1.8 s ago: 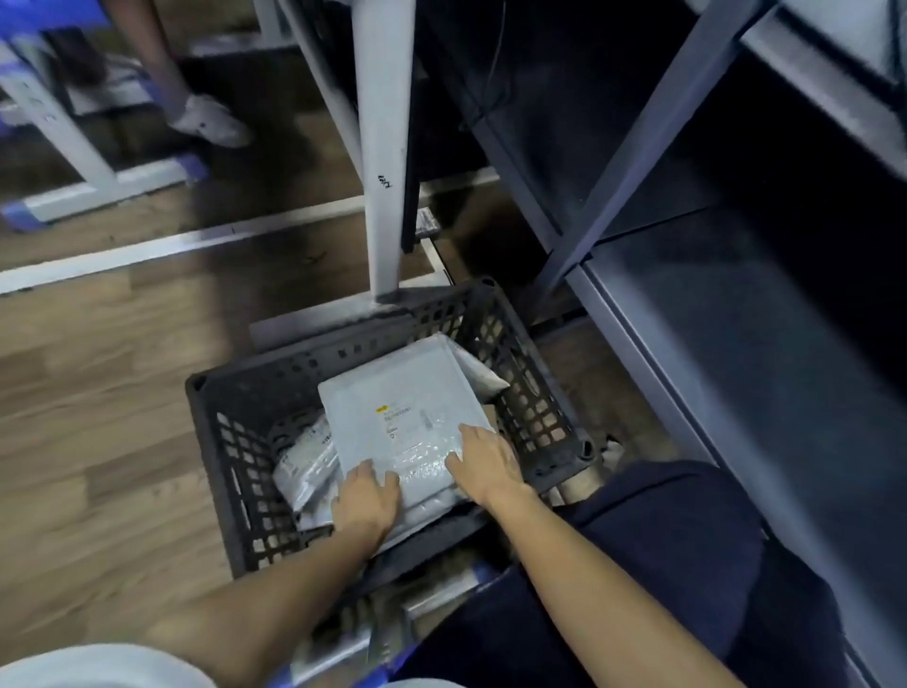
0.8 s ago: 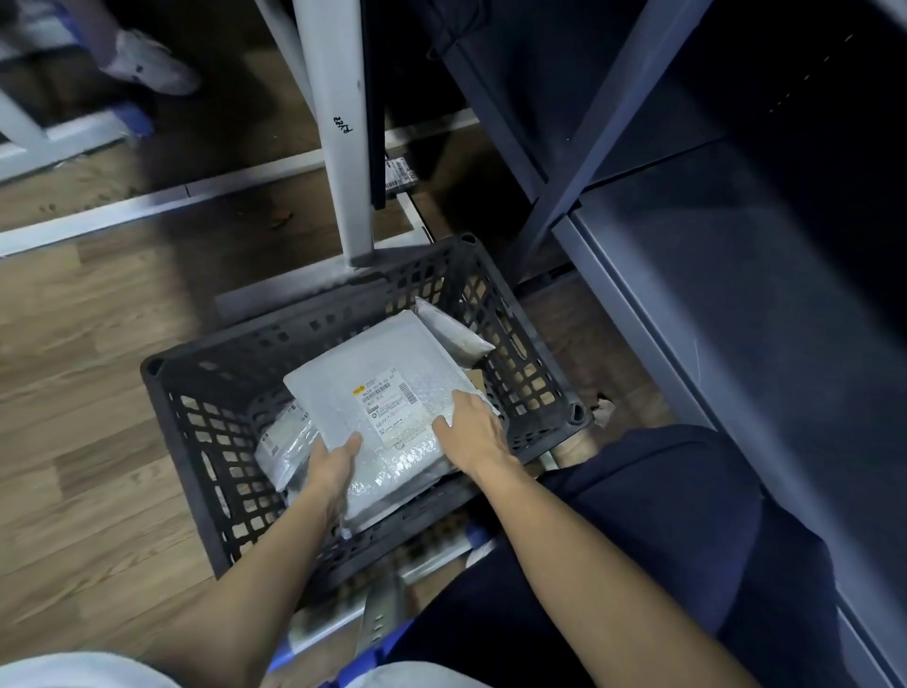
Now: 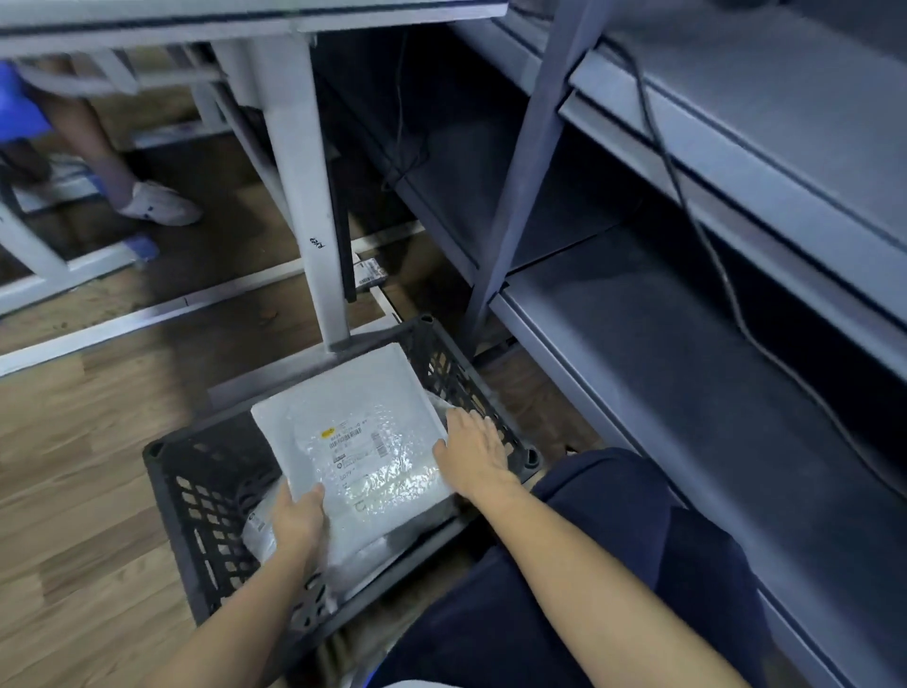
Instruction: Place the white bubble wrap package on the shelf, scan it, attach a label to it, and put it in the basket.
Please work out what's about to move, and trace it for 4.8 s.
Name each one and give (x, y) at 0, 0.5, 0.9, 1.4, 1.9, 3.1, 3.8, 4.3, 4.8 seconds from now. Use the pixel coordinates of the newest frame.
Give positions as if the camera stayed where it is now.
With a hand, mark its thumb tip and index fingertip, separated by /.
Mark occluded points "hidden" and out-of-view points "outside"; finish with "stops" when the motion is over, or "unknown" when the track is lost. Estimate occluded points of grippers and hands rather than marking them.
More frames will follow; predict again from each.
white bubble wrap package: (354, 447) (391, 325) (563, 112) outside hidden hidden hidden hidden hidden
left hand: (320, 486)/(312, 467) (327, 379)/(330, 352) (440, 159)/(437, 103) outside outside outside outside outside outside
right hand: (442, 435)/(449, 408) (531, 276)/(536, 243) (895, 46)/(881, 35) outside outside unknown

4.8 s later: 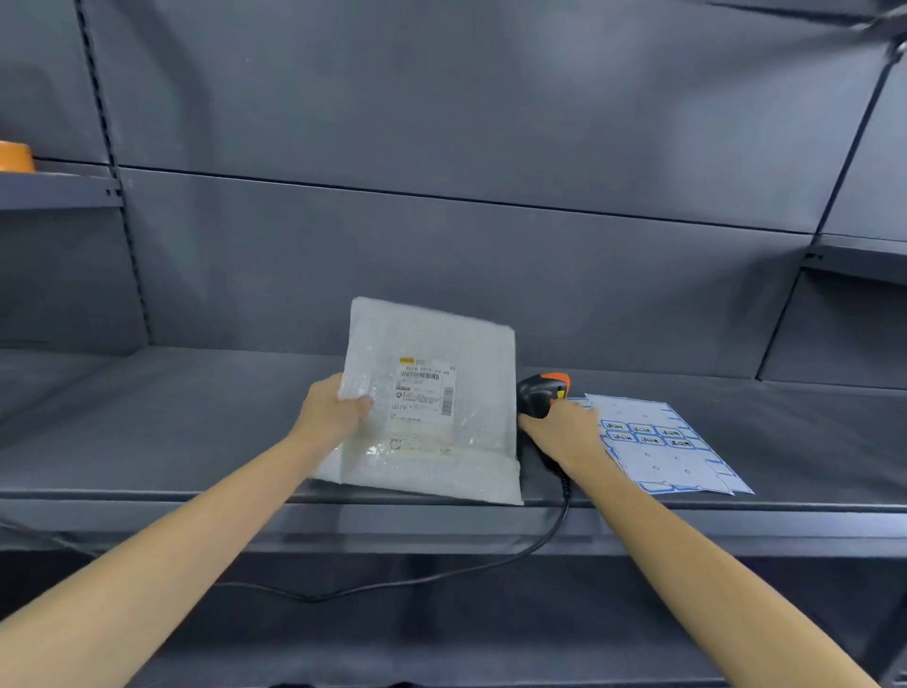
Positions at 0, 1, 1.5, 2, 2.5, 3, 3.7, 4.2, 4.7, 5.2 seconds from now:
white bubble wrap package: (428, 401) (425, 431) (371, 461) stops
partly used label sheet: (656, 443) (659, 425) (450, 372) (415, 414) (401, 409) (404, 412) (396, 414) (361, 410) (290, 419) (309, 401)
blue-bordered label sticker: (679, 443) (684, 405) (490, 362) (459, 387) (446, 380) (444, 381) (440, 383) (477, 362) (451, 395) (426, 427)
blue-bordered label sticker: (648, 440) (653, 417) (452, 369) (421, 391) (411, 385) (412, 387) (405, 388) (372, 381) (299, 389) (319, 369)
left hand: (365, 397)/(374, 384) (382, 395)/(350, 378) (461, 368)/(460, 358) (432, 406)/(429, 377) (417, 391)/(411, 370) (415, 393)/(411, 370) (404, 393)/(399, 372) (371, 389)/(361, 369) (301, 397)/(283, 372) (320, 382)/(305, 352)
right hand: (522, 410)/(547, 425) (671, 424)/(689, 426) (479, 377)/(497, 356) (453, 402)/(450, 377) (459, 389)/(454, 386) (450, 381)/(448, 384) (444, 383)/(440, 391) (493, 364)/(485, 369) (436, 416)/(436, 420) (441, 353)/(430, 376)

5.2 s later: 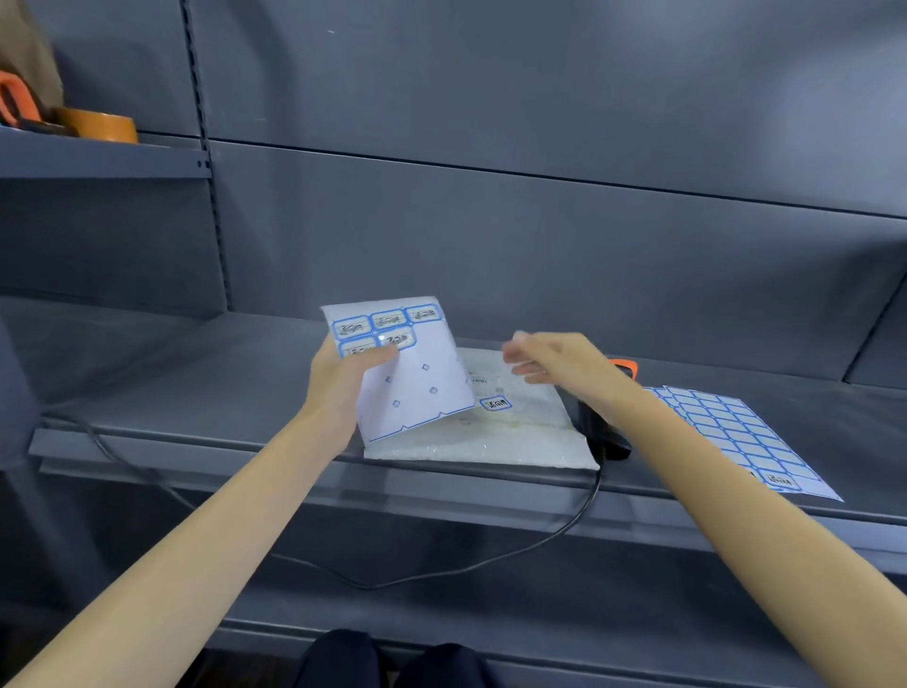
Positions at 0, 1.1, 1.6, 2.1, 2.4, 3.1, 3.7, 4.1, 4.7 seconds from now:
white bubble wrap package: (479, 418) (468, 407) (476, 383) (701, 414) outside outside outside outside outside
partly used label sheet: (400, 366) (713, 433) (697, 425) stops
blue-bordered label sticker: (495, 403) (489, 405) (494, 374) (705, 418) outside outside outside outside outside
blue-bordered label sticker: (397, 339) (716, 433) stops
left hand: (396, 351)/(382, 322) (430, 403)/(380, 384) (420, 375)/(408, 361) (602, 388)/(586, 366) (770, 465)/(753, 432) outside outside outside outside
right hand: (514, 331)/(501, 353) (746, 433)/(775, 422) (727, 402)/(749, 387) (905, 457)/outside outside outside outside outside outside

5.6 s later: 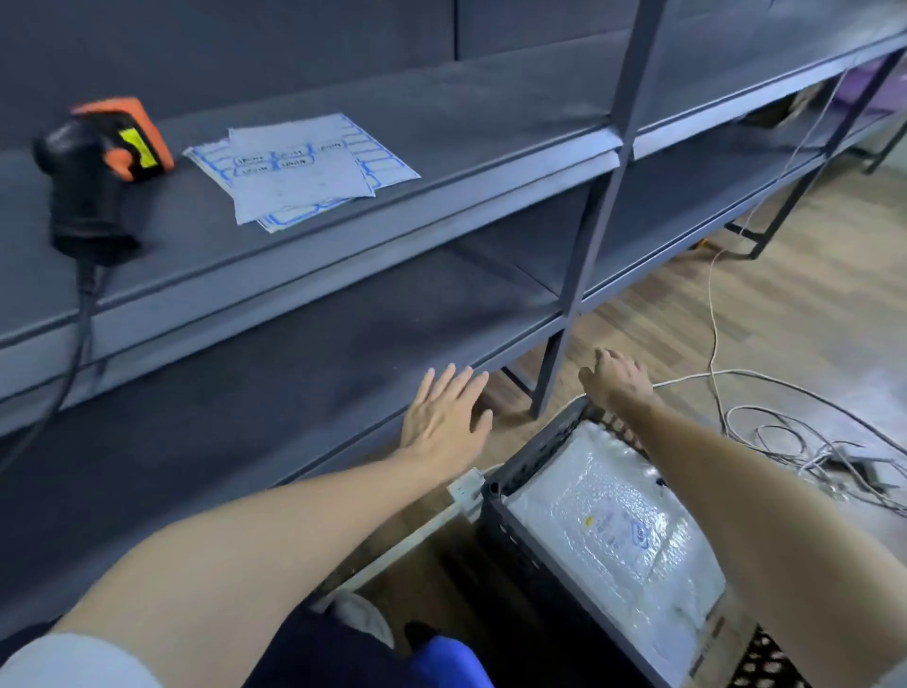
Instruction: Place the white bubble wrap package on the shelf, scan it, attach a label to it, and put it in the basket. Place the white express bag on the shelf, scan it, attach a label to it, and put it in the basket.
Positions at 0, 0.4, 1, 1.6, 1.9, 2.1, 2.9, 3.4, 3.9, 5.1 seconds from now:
left hand: (489, 401)/(484, 360) (456, 205)/(458, 147) outside unknown
right hand: (587, 369)/(597, 357) (558, 142)/(572, 144) outside unknown

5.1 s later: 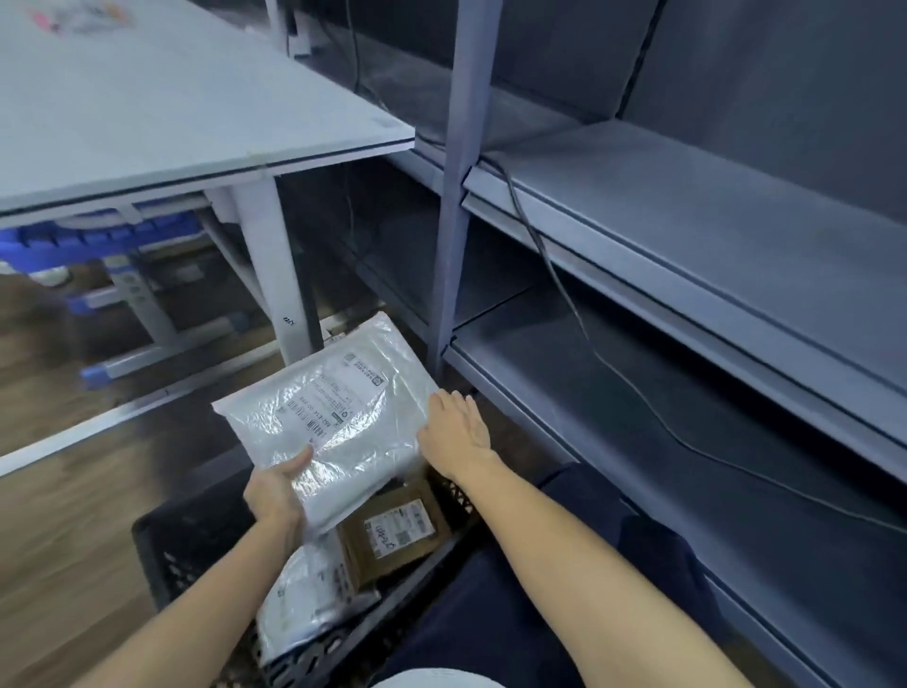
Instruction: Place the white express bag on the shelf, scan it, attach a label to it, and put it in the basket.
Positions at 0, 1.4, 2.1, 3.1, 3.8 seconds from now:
white express bag: (333, 418) outside outside outside outside
left hand: (318, 450)/(304, 442) (836, 165)/(794, 121) outside outside outside
right hand: (431, 419)/(432, 392) outside outside outside outside

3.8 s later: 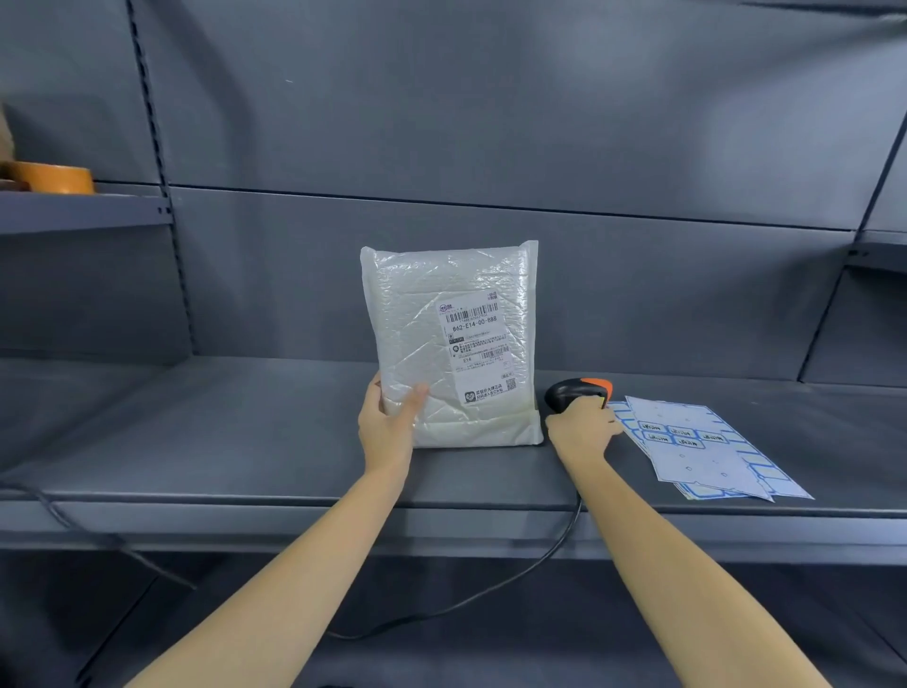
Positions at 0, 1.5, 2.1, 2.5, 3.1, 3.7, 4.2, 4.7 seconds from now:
white express bag: (453, 346) (463, 362) (452, 423) (452, 425) (452, 422) (458, 462) stops
black and orange barcode scanner: (578, 404) (626, 375) (590, 394) (590, 421) stops
partly used label sheet: (692, 447) (692, 447) (692, 447) (692, 447) (698, 442) (511, 340) (468, 400) (463, 412)
blue-bordered label sticker: (689, 443) (689, 443) (689, 443) (690, 443) (691, 444) (501, 352) (474, 372) (474, 382)
left hand: (425, 384)/(402, 370) (420, 382)/(406, 380) (411, 412)/(372, 385) (411, 416)/(374, 391) (400, 410)/(378, 390) (461, 344)/(461, 354) (444, 374)/(449, 369) (447, 380)/(450, 376)
right hand: (563, 421)/(591, 409) (545, 362)/(546, 372) (553, 422)/(567, 420) (645, 406)/(667, 404) (683, 450)/(728, 442) (510, 350)/(524, 336) (465, 389)/(464, 370) (474, 383)/(470, 391)

